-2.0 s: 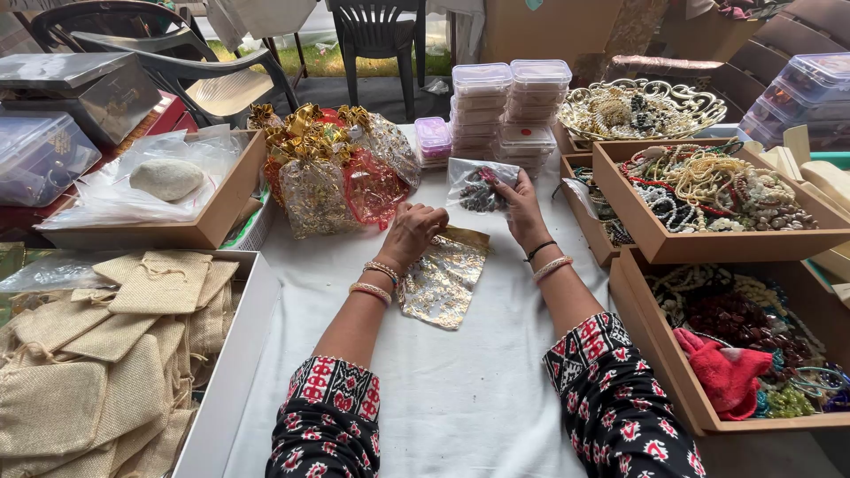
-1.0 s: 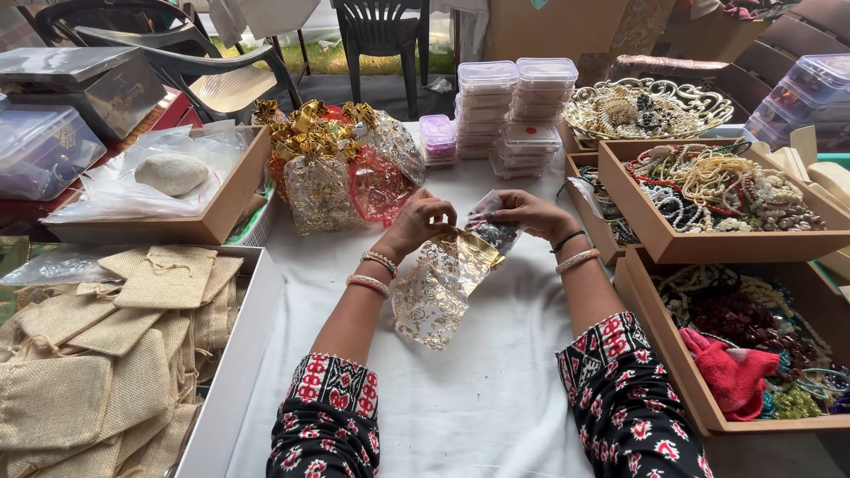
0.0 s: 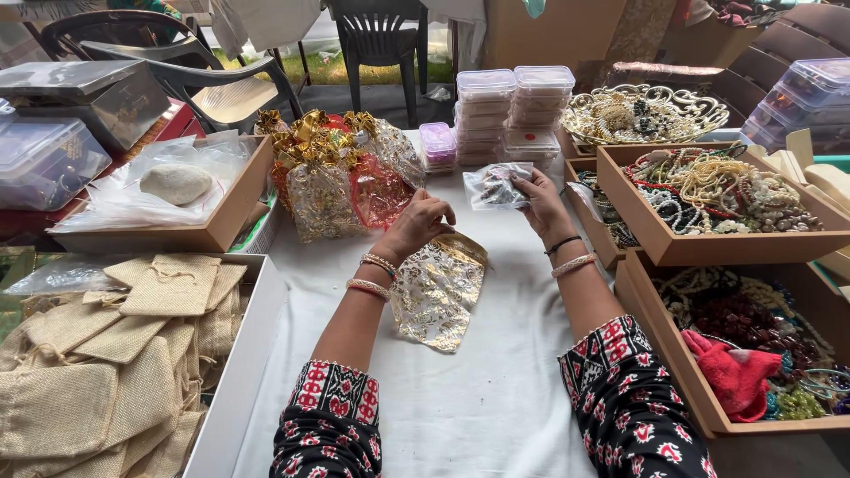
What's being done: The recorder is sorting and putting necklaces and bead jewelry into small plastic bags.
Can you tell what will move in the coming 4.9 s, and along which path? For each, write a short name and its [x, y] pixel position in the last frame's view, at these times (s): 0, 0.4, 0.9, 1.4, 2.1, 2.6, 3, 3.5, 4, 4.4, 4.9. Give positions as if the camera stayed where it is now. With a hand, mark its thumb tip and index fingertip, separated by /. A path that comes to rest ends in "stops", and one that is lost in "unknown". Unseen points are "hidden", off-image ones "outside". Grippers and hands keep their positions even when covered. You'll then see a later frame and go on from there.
gold-patterned organza drawstring pouch: [440, 289] [441, 283] [440, 284] [428, 258] [413, 253] [385, 244] [412, 211] [439, 201] stops
small clear plastic bag of dark beads: [497, 187] [489, 216] [489, 236] [464, 231] [451, 222] hidden hidden hidden hidden hidden hidden
left hand: [453, 231]/[449, 220] [458, 227]/[450, 217] [467, 226]/[462, 214] [468, 214]/[445, 207] [441, 211]/[426, 204] [454, 205]/[447, 201] [465, 212]/[458, 205] [461, 231]/[454, 226] [480, 248]/[469, 244] [477, 260]/[472, 255] [457, 240]/[444, 244]
right hand: [516, 175]/[512, 169] [491, 205]/[482, 196] [474, 223]/[463, 220] [457, 211]/[451, 216] [444, 215]/[444, 205] [446, 228]/[438, 224] [447, 233]/[446, 226] [471, 217]/[468, 208] [467, 215]/[457, 217] [484, 225]/[482, 225] [495, 205]/[489, 203]

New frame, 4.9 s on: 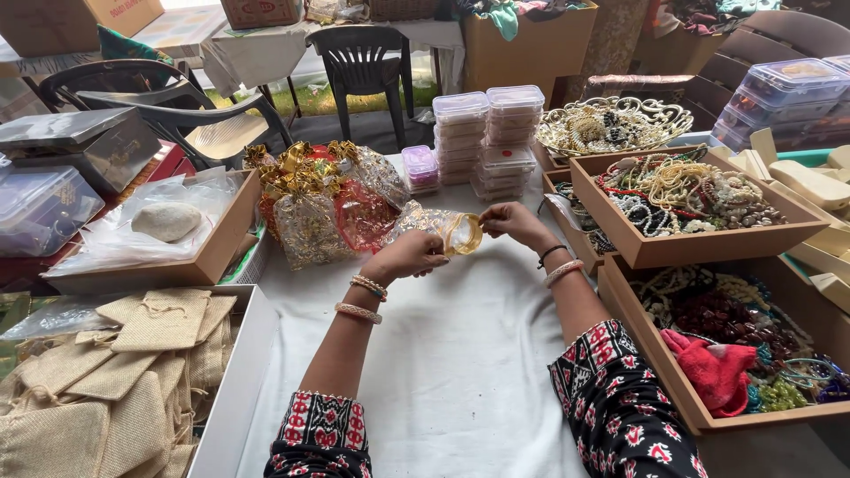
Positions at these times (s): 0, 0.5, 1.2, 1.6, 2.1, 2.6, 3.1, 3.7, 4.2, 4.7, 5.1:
gold-patterned organza drawstring pouch: [433, 228] [432, 225] [373, 267] [386, 271] [426, 278] [444, 277] [447, 257] [336, 217] [308, 247] [296, 232] [322, 239]
left hand: [448, 259]/[436, 264] [410, 219]/[406, 228] [355, 179]/[358, 190] [392, 176]/[397, 187] [319, 163]/[327, 168] [411, 216]/[392, 201] [430, 237]/[439, 219] [307, 190]/[326, 182] [259, 217]/[276, 220] [262, 187]/[264, 187] [288, 164]/[293, 167]
right hand: [484, 224]/[478, 223] [489, 200]/[484, 197] [425, 228]/[426, 216] [384, 252]/[389, 212] [425, 241]/[413, 250] [437, 251]/[430, 240] [476, 206]/[462, 220] [469, 231]/[468, 236] stops

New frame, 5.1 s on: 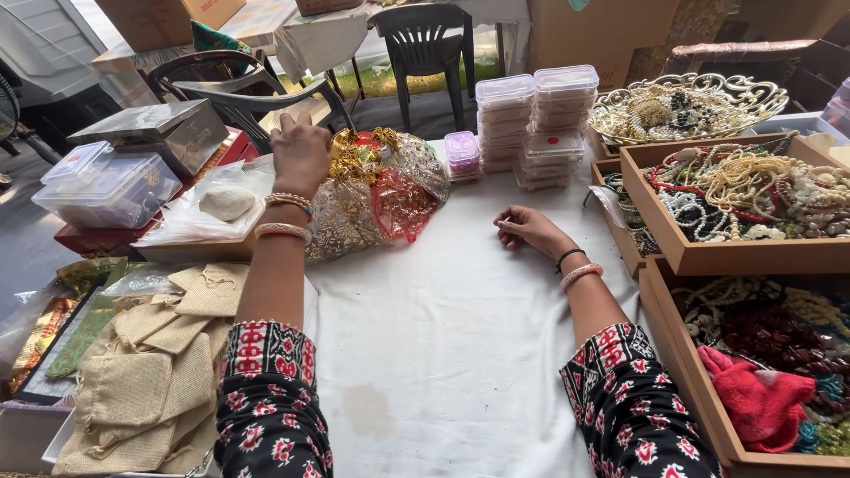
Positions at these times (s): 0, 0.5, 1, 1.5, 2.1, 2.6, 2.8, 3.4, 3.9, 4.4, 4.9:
chunky maroon bead necklace: [784, 345] [784, 345] [784, 345] [784, 345] [848, 344] outside outside [636, 258] [585, 279] [539, 253] [539, 268]
left hand: [321, 153]/[325, 155] [491, 253]/[484, 225] [507, 259]/[498, 229] [509, 258]/[500, 228] [508, 261]/[500, 231] [505, 260]/[499, 230] [507, 259]/[500, 231] [619, 292]/[644, 281] [574, 267]/[589, 265] [533, 241]/[545, 237] [539, 251]/[546, 254]
right hand: [499, 222]/[497, 226] [501, 221]/[498, 222] [476, 213]/[481, 205] [735, 130]/[774, 134] outside outside outside [654, 226]/[653, 202] outside outside outside

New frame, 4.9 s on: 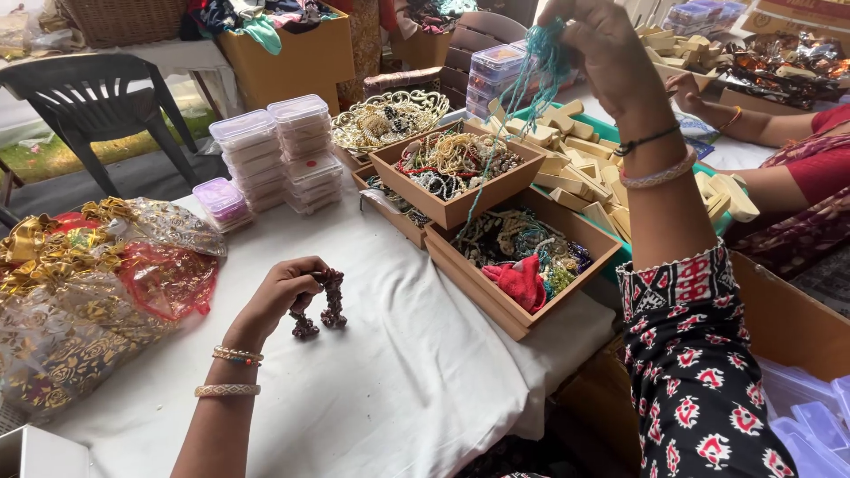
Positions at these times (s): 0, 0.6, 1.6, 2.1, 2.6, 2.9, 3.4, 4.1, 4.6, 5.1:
chunky maroon bead necklace: [325, 300] [352, 346] [356, 356] [343, 359] [342, 352] [347, 352] [329, 333] [453, 189] [525, 243] [507, 239]
turquoise seed-bead strands: [543, 60] [558, 172] [560, 217] [508, 85] [243, 205] [262, 306] [279, 309] stops
blue beaded choker with dark tasseled cord: hidden [562, 193] [560, 237] [505, 117] [254, 229] [263, 320] hidden hidden [274, 320] [274, 320]
left hand: [319, 284]/[326, 285] [355, 338]/[360, 343] [366, 354]/[372, 361] [364, 364]/[367, 368] [366, 358]/[370, 359] [368, 357]/[369, 358] [324, 338]/[333, 331] [468, 153]/[473, 143] [514, 208]/[527, 202] [291, 260]/[297, 259]
right hand: [564, 25]/[548, 14] [557, 141]/[550, 151] [569, 191]/[571, 187] [526, 24]/[515, 30] [234, 169]/[238, 167] [253, 282]/[253, 275] [299, 299]/[300, 283] [403, 444]/[404, 428] [411, 433]/[408, 426] [402, 423]/[404, 411]

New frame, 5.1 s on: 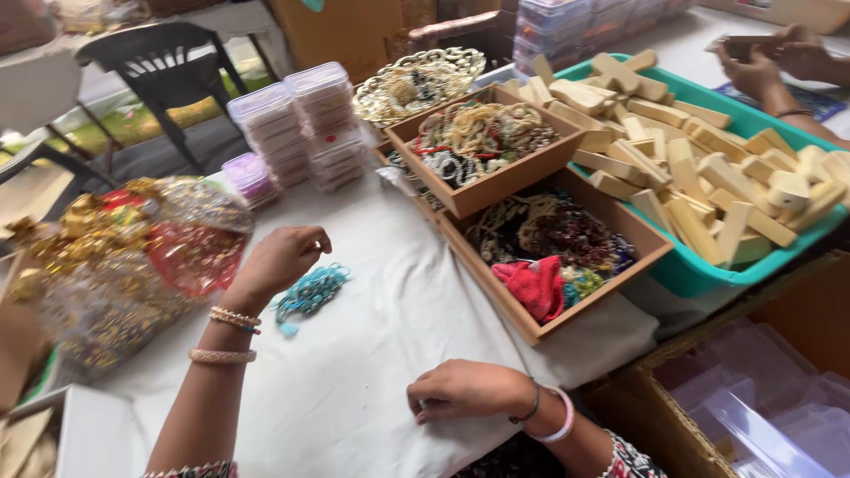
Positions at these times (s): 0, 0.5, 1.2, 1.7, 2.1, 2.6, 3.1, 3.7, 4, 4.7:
turquoise seed-bead strands: [311, 292] [300, 280] [299, 282] [288, 277] [299, 263] [292, 269] [290, 273] [296, 272] [286, 275] [286, 282]
blue beaded choker with dark tasseled cord: [303, 304] [287, 293] [289, 295] [277, 284] [291, 264] [281, 242] [281, 270] [284, 281] [281, 279] [262, 258]
left hand: [318, 249]/[325, 248] [291, 291]/[284, 272] [290, 284]/[285, 275] [274, 269]/[268, 259] [304, 277]/[294, 268] [280, 262]/[282, 258] [271, 268]/[278, 264] [267, 277]/[263, 283] [264, 269]/[266, 276] [248, 243]/[256, 244]
right hand: [418, 425]/[422, 412] [311, 310]/[317, 300] [309, 258]/[296, 252] [287, 255]/[293, 256] [294, 253]/[301, 245] [288, 223]/[282, 204] [301, 252]/[296, 249] [328, 253]/[339, 240] [310, 271]/[304, 263] [283, 280]/[267, 263]

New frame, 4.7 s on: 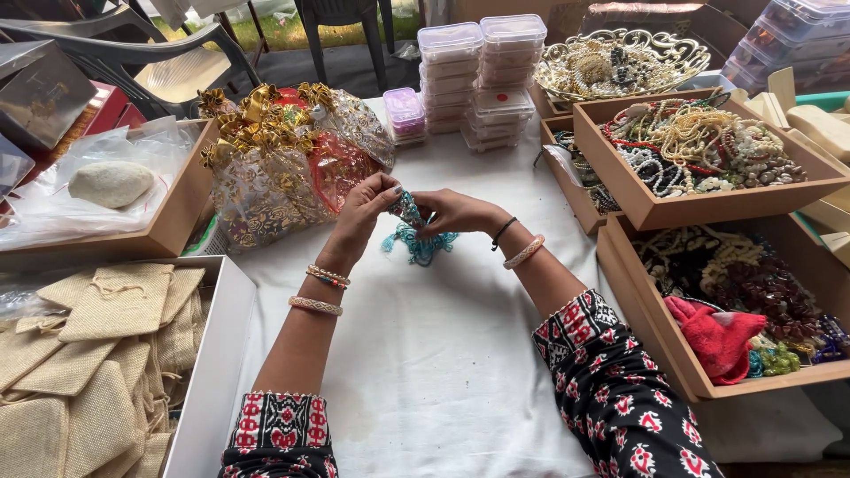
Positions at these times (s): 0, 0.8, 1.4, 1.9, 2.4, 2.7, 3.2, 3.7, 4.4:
turquoise seed-bead strands: [425, 243] [432, 232] [432, 232] [432, 232] [443, 230] [441, 227] [436, 233] [422, 231] [455, 178]
blue beaded choker with dark tasseled cord: [409, 211] [413, 195] [420, 192] [415, 250] [420, 252] [417, 254] [413, 259] [412, 258] [429, 250]
left hand: [397, 190]/[402, 193] [377, 187]/[379, 172] [382, 197]/[384, 185] [403, 255]/[408, 254] [426, 238]/[436, 220] [426, 233]/[423, 216] [426, 235]/[415, 230] [424, 236]/[409, 227] [413, 222]/[423, 211]
right hand: [415, 237]/[403, 214] [462, 173]/[456, 156] [467, 179]/[462, 165] [477, 216]/[469, 206] [478, 208]/[473, 199] [473, 192]/[485, 182] [448, 238]/[459, 220] [432, 241]/[440, 228] [469, 149]/[471, 147]

